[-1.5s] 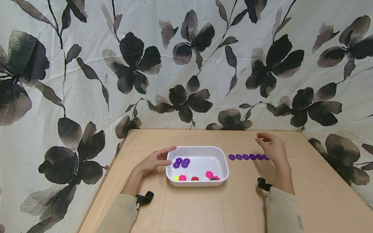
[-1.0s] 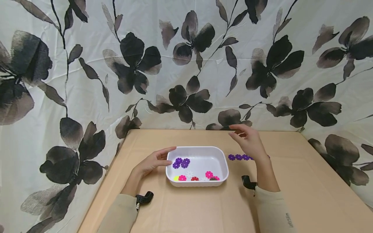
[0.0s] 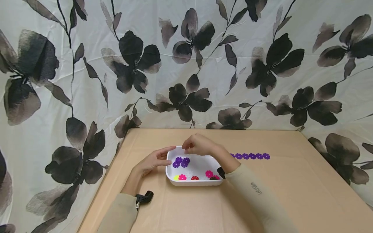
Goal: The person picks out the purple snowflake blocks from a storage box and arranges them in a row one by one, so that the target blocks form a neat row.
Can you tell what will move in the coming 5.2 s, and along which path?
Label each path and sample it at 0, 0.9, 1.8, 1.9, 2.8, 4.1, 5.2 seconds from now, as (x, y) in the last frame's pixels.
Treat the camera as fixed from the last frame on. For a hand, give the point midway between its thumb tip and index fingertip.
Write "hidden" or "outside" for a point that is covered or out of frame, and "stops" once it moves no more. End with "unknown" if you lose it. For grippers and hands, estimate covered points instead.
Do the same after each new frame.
purple snowflake block: (184, 164) (184, 164) (183, 160) (184, 158) (214, 140) (269, 146) (273, 155)
right hand: (182, 152) (182, 166) (184, 161) (184, 159) (214, 138) (272, 144) (275, 154)

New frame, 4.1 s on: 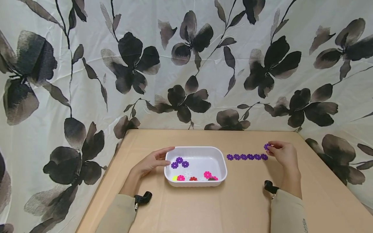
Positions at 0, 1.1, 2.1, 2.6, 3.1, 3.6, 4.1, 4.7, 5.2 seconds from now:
purple snowflake block: (267, 147) (271, 156) (271, 158) stops
right hand: (269, 145) (273, 155) (250, 137) (213, 142) (188, 159) (184, 167) stops

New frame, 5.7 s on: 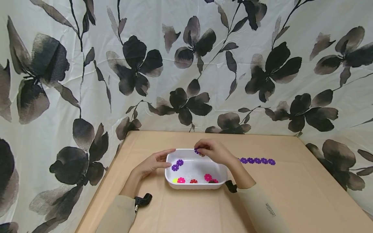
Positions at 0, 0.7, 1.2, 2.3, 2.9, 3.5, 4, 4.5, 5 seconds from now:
purple snowflake block: (198, 151) (242, 130) (275, 136) (279, 161) stops
right hand: (196, 151) (244, 129) (277, 135) (281, 160) (281, 161) (269, 141) (215, 145) (184, 161) (177, 168)

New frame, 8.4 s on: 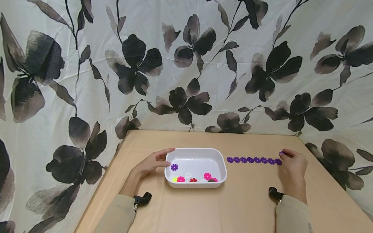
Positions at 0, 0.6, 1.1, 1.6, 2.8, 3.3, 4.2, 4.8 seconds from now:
purple snowflake block: (282, 154) (285, 160) (285, 162) stops
right hand: (282, 152) (287, 157) (288, 159) (288, 156) (196, 157) (182, 163) (174, 167) (175, 171)

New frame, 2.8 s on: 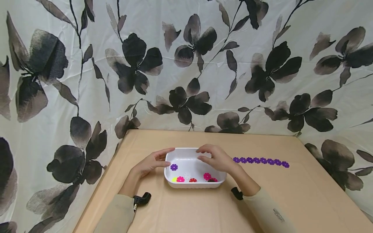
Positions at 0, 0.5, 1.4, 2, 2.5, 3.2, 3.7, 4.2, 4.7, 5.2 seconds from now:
purple snowflake block: (174, 167) (174, 167) (174, 167) (176, 167) (180, 169) (182, 171) (183, 170) (184, 167) (184, 165) (208, 145)
right hand: (196, 156) (182, 163) (174, 167) (175, 171) (177, 171) (179, 173) (179, 175) (180, 175) (181, 168) (208, 145)

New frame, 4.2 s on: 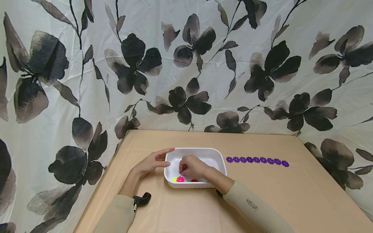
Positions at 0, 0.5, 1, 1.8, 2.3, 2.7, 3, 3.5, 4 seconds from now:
purple snowflake block: (184, 168) (184, 166) (208, 145) (270, 140) (283, 153) (289, 164) (294, 168) stops
right hand: (180, 175) (181, 168) (207, 145) (272, 139) (287, 153) (293, 163) (298, 167) (297, 165) (267, 141)

